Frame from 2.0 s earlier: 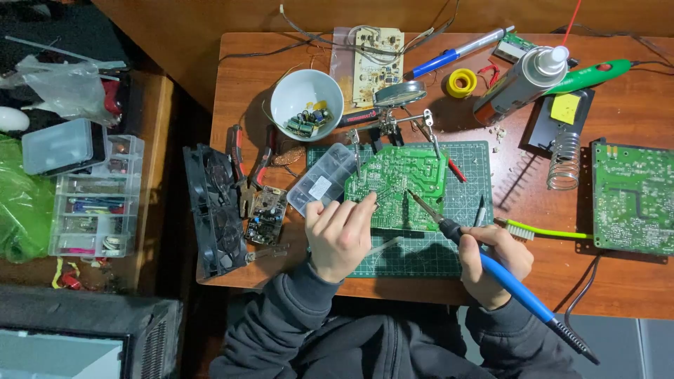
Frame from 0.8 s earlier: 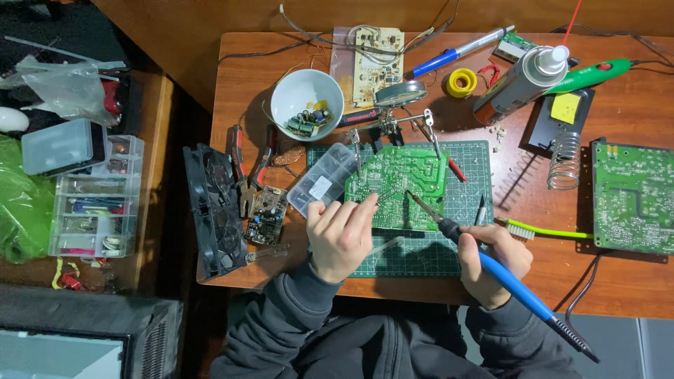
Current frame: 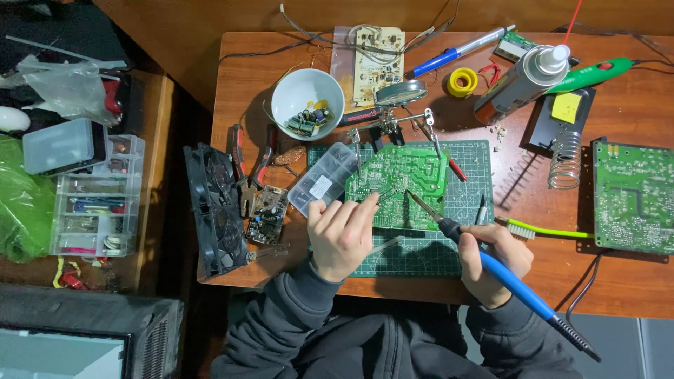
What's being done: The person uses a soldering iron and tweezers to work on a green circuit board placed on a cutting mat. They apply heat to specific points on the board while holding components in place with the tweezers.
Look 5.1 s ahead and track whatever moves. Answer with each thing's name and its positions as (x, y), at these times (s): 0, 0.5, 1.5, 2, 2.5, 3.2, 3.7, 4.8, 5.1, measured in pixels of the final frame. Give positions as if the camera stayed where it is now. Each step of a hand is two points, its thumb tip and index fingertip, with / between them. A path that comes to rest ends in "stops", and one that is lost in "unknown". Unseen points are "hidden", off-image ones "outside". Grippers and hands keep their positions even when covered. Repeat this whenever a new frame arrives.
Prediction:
right hand: (464, 229)/(460, 227) (470, 229)/(467, 227) (468, 228)/(465, 228) (470, 229)/(467, 228) (472, 235)/(470, 232) (473, 239)/(473, 234) (467, 233)/(468, 232) (462, 234)/(463, 229) (460, 235)/(462, 229)

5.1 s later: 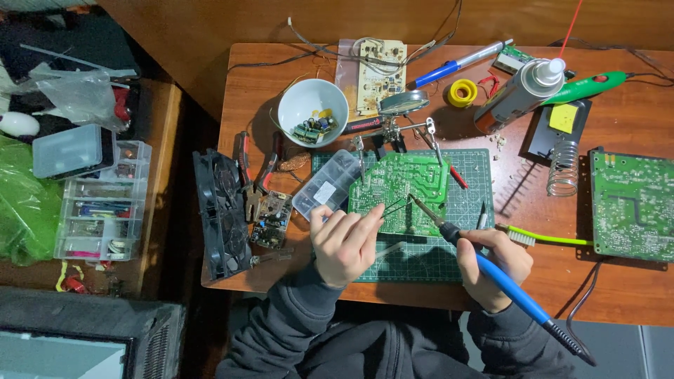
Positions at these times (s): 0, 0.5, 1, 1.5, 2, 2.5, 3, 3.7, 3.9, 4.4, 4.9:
blue soldering iron: (495, 273) (496, 273) (497, 272) (501, 273) (489, 274) (488, 273) (491, 272) (501, 260) (499, 262) stops

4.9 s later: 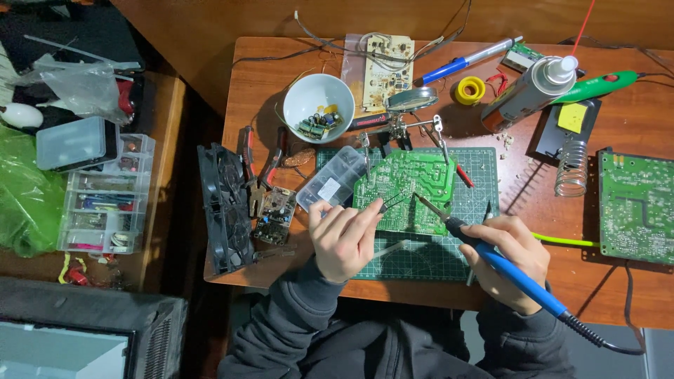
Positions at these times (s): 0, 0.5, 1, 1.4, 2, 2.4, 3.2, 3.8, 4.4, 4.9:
blue soldering iron: (500, 263) (504, 264) (502, 263) (500, 263) (502, 262) (504, 263) (505, 264) (505, 264) (515, 266) (509, 264)
right hand: (461, 250)/(467, 229) (465, 250)/(471, 229) (463, 250)/(469, 229) (461, 250)/(467, 229) (462, 247)/(469, 228) (464, 247)/(470, 228) (466, 247)/(472, 230) (469, 241)/(469, 230) (473, 243)/(483, 232) (470, 237)/(476, 229)

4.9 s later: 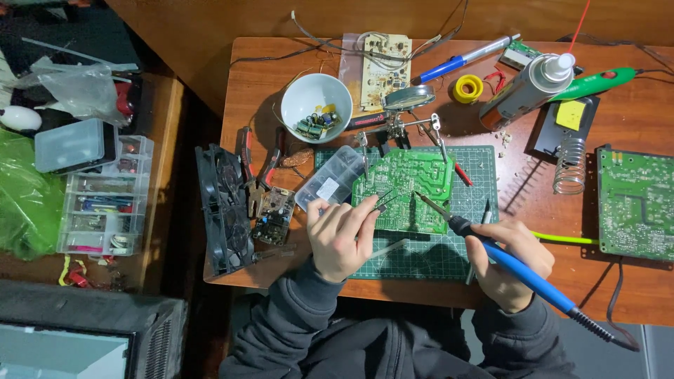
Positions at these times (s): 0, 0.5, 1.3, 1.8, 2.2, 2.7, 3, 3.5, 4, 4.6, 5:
blue soldering iron: (508, 262) (509, 263) (510, 262) (523, 261) (518, 257) stops
right hand: (468, 235)/(475, 227) (469, 235)/(476, 229) (471, 236)/(477, 227) (490, 232)/(492, 227) (484, 229)/(486, 227) stops

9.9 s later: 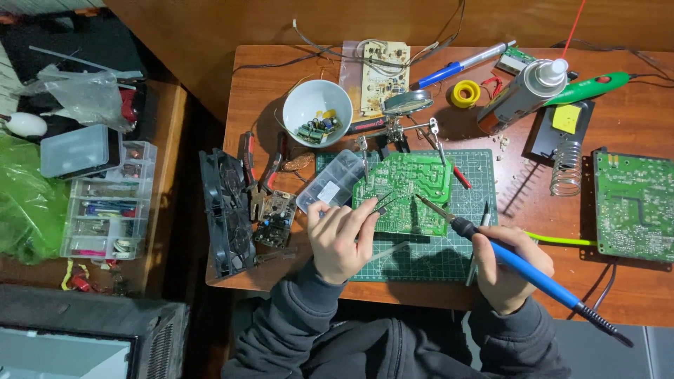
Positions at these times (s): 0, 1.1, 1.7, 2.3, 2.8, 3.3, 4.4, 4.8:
blue soldering iron: (514, 262) (514, 262) (516, 266) (503, 273) (501, 271) (504, 272) (498, 276) (516, 263)
right hand: (480, 235)/(484, 230) (480, 234)/(483, 229) (484, 242)/(489, 232) (470, 245)/(476, 238) (467, 246)/(473, 238) (473, 246)/(478, 238) (468, 251)/(476, 245) (488, 248)/(488, 233)

